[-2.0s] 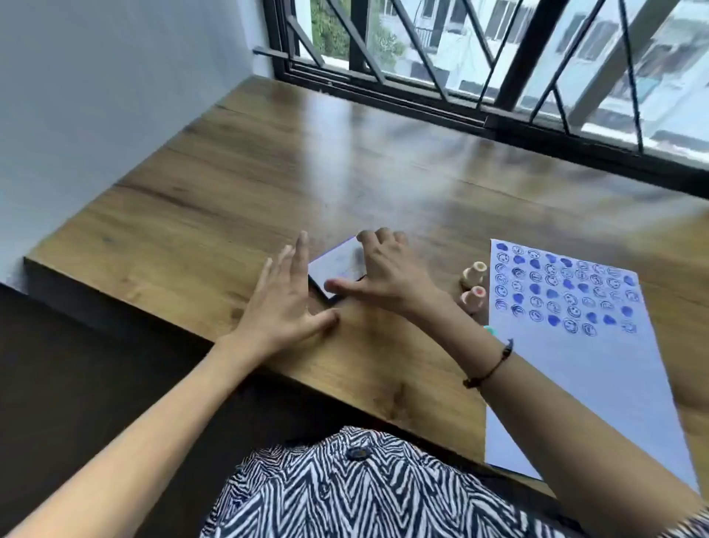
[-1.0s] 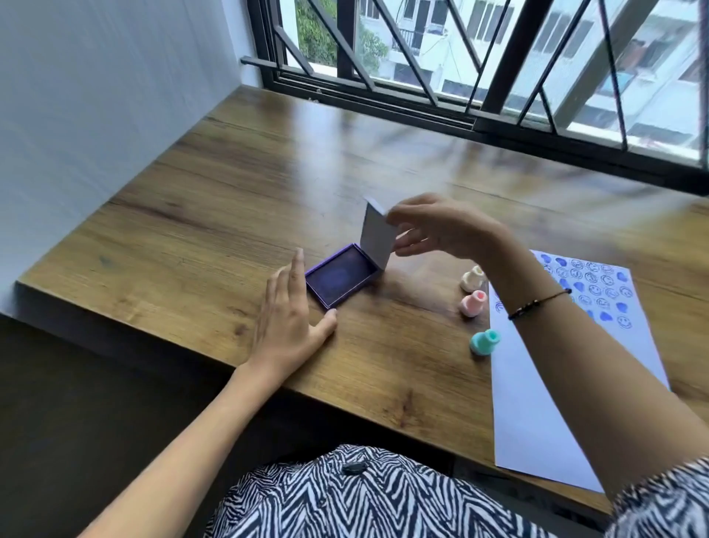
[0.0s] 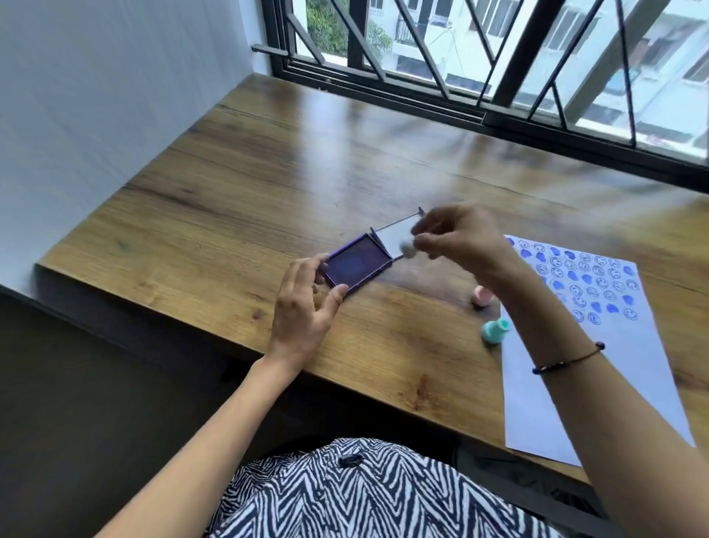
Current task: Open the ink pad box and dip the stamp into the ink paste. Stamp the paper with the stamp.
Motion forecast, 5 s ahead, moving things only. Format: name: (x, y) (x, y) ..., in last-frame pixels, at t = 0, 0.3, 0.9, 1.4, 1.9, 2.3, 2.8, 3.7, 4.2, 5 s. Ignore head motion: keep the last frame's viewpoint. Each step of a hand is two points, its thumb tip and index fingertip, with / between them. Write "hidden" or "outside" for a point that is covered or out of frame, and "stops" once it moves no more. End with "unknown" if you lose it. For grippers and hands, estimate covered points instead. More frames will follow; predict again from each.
cream stamp: (412, 246) (345, 274) (331, 268) (345, 262) (345, 264) (383, 243) (653, 312) (616, 322) (612, 320) (662, 314)
cream stamp cap: hidden (336, 276) (316, 273) (317, 280) (318, 277) (339, 273) (610, 369) (599, 369) stops
left hand: (343, 285)/(328, 256) (344, 286)/(333, 259) (320, 278)/(313, 262) (324, 284)/(315, 269) (324, 281)/(315, 265) (344, 278)/(339, 260) (612, 373)/(612, 347) (605, 366)/(596, 353) stops
right hand: (417, 242)/(415, 238) (351, 273)/(346, 268) (337, 265)/(331, 264) (353, 253)/(346, 256) (342, 260)/(345, 258) (387, 239)/(375, 237) (637, 311)/(642, 301) (623, 317)/(623, 311) (632, 315)/(619, 306) (660, 316)/(653, 306)

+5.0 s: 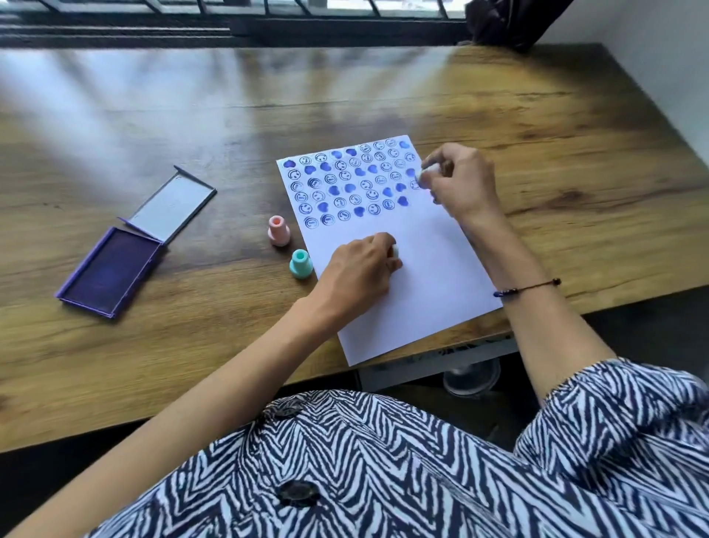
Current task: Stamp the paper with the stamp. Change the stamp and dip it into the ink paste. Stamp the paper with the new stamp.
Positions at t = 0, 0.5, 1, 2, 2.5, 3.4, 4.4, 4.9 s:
cream stamp: (428, 174) (400, 192) (358, 208) (295, 197) (268, 193) stops
pink stamp: (278, 231) (278, 231) (278, 231) (260, 231) (159, 227) (103, 277) (413, 176) (421, 186)
cream stamp cap: (395, 251) (369, 206) (339, 211) hidden hidden hidden hidden hidden
pink stamp cap: hidden hidden hidden hidden (126, 252) (61, 293) (343, 192) (372, 216)
left hand: (397, 248)/(391, 237) (377, 213)/(371, 195) (343, 221)/(332, 214) (238, 234)/(236, 222) (123, 251)/(126, 253) (65, 294)/(58, 290) (343, 197)/(340, 198) (377, 215)/(369, 219)
right hand: (426, 176)/(420, 170) (389, 190)/(396, 188) (341, 209)/(348, 207) (255, 220)/(261, 218) (151, 230)/(147, 224) (98, 277)/(90, 265) (404, 178)/(403, 172) (422, 181)/(416, 179)

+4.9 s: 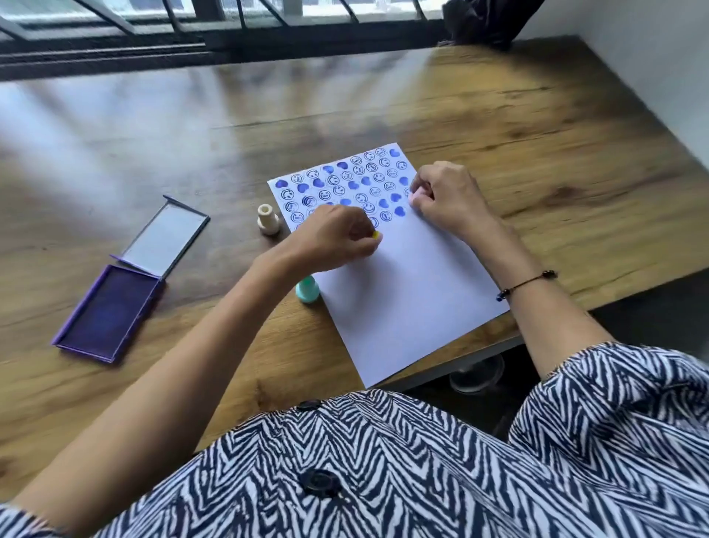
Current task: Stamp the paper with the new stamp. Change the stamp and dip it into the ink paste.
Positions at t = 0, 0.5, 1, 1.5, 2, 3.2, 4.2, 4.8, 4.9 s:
pink stamp: (419, 196) (412, 203) (409, 202) (450, 174) (409, 201) (275, 239) stops
teal stamp: (307, 291) (307, 291) (307, 291) (307, 291) (307, 291) (307, 291) (89, 291) (93, 319) (95, 320)
pink stamp cap: (376, 234) (375, 235) (379, 237) (379, 236) (373, 216) hidden hidden hidden hidden
left hand: (381, 234)/(372, 237) (380, 234)/(371, 236) (382, 234)/(370, 238) (382, 235)/(372, 238) (379, 215)/(382, 220) (252, 271)/(257, 269) (38, 334)/(40, 343) (48, 341)/(45, 338) (49, 341)/(46, 338)
right hand: (420, 192)/(414, 190) (414, 195)/(411, 192) (421, 194)/(410, 194) (448, 178)/(447, 176) (398, 198)/(406, 194) (267, 231)/(279, 200) (93, 287)/(73, 286) (100, 342)/(81, 311) (109, 349)/(77, 313)

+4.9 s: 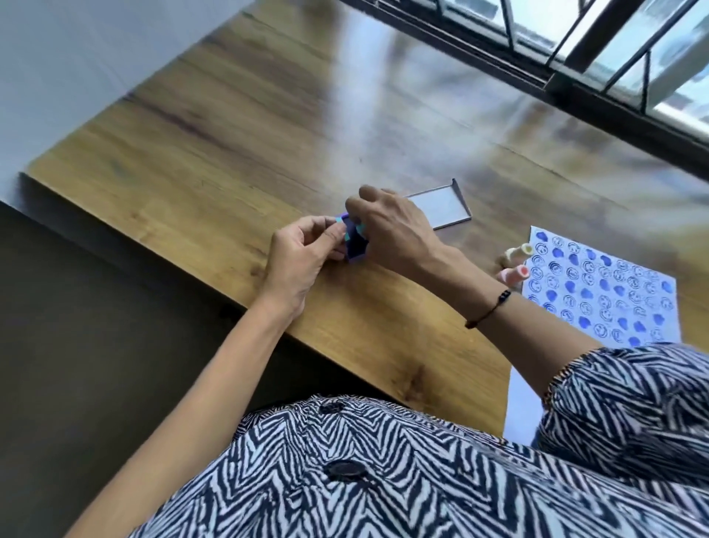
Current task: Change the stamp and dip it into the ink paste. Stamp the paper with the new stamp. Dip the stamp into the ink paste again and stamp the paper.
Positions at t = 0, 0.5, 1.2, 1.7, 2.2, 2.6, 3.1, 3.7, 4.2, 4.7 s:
teal stamp: (361, 230) (434, 217) (703, 358) (683, 353) (666, 353) (669, 351) outside (678, 397) (450, 246) (359, 224)
teal stamp cap: (343, 231) (400, 235) (626, 373) (624, 373) (623, 373) (621, 373) (621, 373) (620, 356) (401, 271) (335, 247)
left hand: (342, 224)/(347, 222) (401, 232)/(406, 234) (627, 381)/(622, 371) (626, 379)/(625, 369) (625, 378)/(625, 365) (621, 379)/(621, 365) (621, 380)/(622, 368) (617, 364)/(624, 356) (400, 274)/(404, 263) (336, 247)/(337, 240)
right hand: (351, 254)/(357, 217) (426, 222)/(423, 208) (693, 359)/(696, 349) (690, 355)/(684, 344) (696, 353)/(686, 343) (692, 355)/(678, 345) outside (670, 390)/(688, 387) (449, 247)/(440, 232) (365, 229)/(356, 221)

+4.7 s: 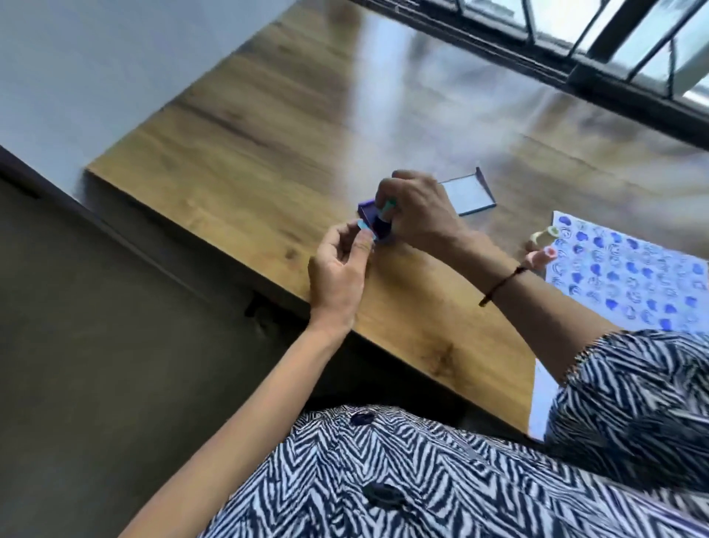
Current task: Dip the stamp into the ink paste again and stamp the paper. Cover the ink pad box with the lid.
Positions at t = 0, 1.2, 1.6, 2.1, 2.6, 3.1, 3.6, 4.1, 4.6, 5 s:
teal stamp: (387, 210) (389, 210) (606, 283) (570, 293) (559, 295) (564, 295) (648, 328) (603, 333) (591, 327) (543, 293)
teal stamp cap: (366, 228) (376, 230) (535, 310) (557, 344) (555, 345) (554, 346) (558, 340) (571, 316) (568, 317) hidden
left hand: (367, 229)/(368, 222) (381, 235)/(380, 223) (535, 320)/(539, 301) (557, 342)/(551, 323) (555, 343)/(549, 320) (556, 346)/(550, 325) (563, 344)/(566, 322) (573, 323)/(584, 309) (568, 322)/(573, 317) (495, 218)/(487, 201)
right hand: (392, 214)/(383, 208) (392, 211)/(381, 205) (599, 285)/(602, 267) (573, 297)/(567, 284) (558, 295)/(560, 287) (562, 302)/(557, 292) (637, 327)/(652, 317) (588, 327)/(610, 321) (575, 320)/(590, 316) (542, 290)/(552, 274)

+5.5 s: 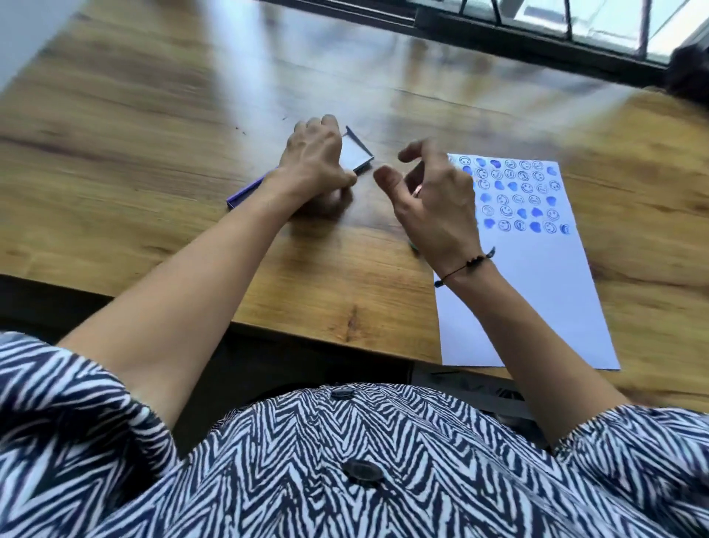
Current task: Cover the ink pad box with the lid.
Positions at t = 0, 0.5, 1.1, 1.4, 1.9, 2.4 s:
purple ink pad box: (248, 194) (248, 194) (248, 194) (248, 194) (260, 190) (266, 194)
white ink pad lid: (352, 152) (300, 161) (274, 217) (275, 215) (263, 201) (265, 197)
left hand: (354, 166)/(329, 131) (312, 194)/(281, 175) (233, 150)/(234, 141) (233, 147)/(234, 137) (245, 143)/(257, 147) (263, 146)/(275, 155)
right hand: (378, 163)/(398, 157) (323, 139)/(284, 161) (268, 252)/(287, 213) (269, 249)/(291, 212) (251, 235)/(265, 197) (252, 233)/(260, 204)

